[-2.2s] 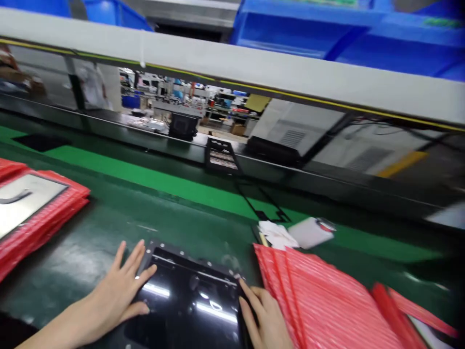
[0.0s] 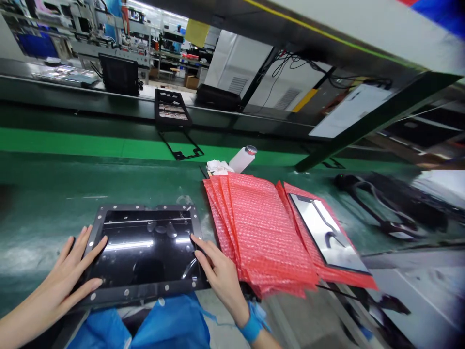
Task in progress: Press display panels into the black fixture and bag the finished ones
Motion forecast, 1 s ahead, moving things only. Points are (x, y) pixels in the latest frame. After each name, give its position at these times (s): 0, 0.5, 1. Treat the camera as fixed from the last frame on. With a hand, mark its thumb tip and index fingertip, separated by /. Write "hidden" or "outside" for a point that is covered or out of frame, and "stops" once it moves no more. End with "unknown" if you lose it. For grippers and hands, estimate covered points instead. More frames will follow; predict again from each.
left hand: (96, 274)/(104, 240) (91, 263)/(109, 237) (103, 270)/(110, 237)

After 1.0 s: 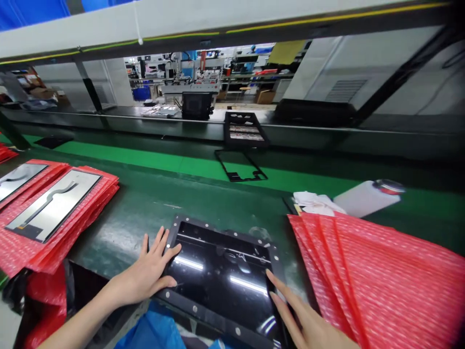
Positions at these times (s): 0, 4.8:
left hand: (174, 274)/(183, 245) (167, 289)/(189, 279)

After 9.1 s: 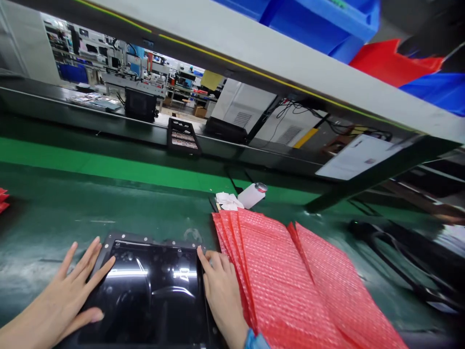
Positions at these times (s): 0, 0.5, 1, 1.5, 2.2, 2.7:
black glossy display panel: (149, 296) (146, 293) (144, 293) (147, 290) (154, 297) (160, 291)
left hand: (105, 300)/(117, 260) (112, 290)/(118, 256) (105, 294)/(114, 257) (106, 289)/(117, 255) (92, 318)/(112, 258) (106, 313)/(116, 257)
right hand: (213, 268)/(198, 248) (204, 264)/(191, 246) (213, 323)/(213, 283) (201, 318)/(208, 273) (204, 290)/(202, 266) unknown

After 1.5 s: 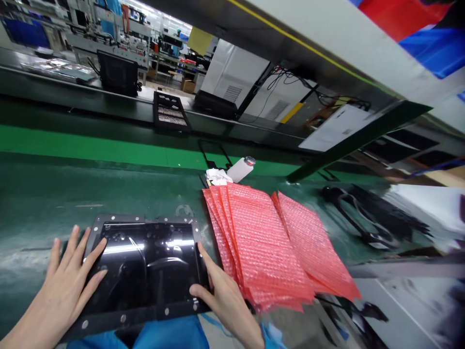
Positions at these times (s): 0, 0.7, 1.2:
black glossy display panel: (144, 266) (152, 270) (156, 264)
left hand: (102, 270)/(109, 238) (90, 297)/(105, 241) (105, 290)/(109, 240)
right hand: (196, 281)/(201, 243) (198, 258)/(196, 238) unknown

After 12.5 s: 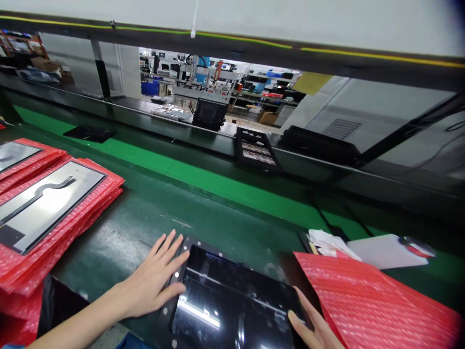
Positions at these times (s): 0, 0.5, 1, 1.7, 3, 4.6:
black glossy display panel: (236, 308) (239, 321) (240, 322) (226, 316) (223, 314) (238, 321)
left hand: (181, 285)/(192, 254) (180, 291)/(197, 266) (184, 319)/(197, 263) (180, 295)/(195, 267) (186, 294)/(197, 264) (187, 312)/(197, 269)

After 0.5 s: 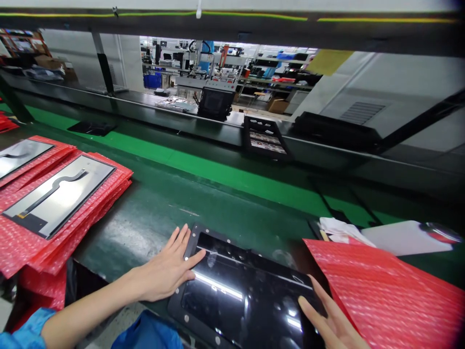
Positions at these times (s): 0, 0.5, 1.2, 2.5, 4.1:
black glossy display panel: (248, 301) (249, 302) (235, 297) (233, 295) (248, 301)
left hand: (191, 274)/(206, 251) (195, 299)/(206, 249) (190, 278)/(204, 253) (197, 277)/(206, 250) (197, 293)/(206, 254)
right hand: (299, 289)/(310, 275) (305, 297)/(309, 286) (324, 317)/(297, 280) outside/(317, 312) unknown

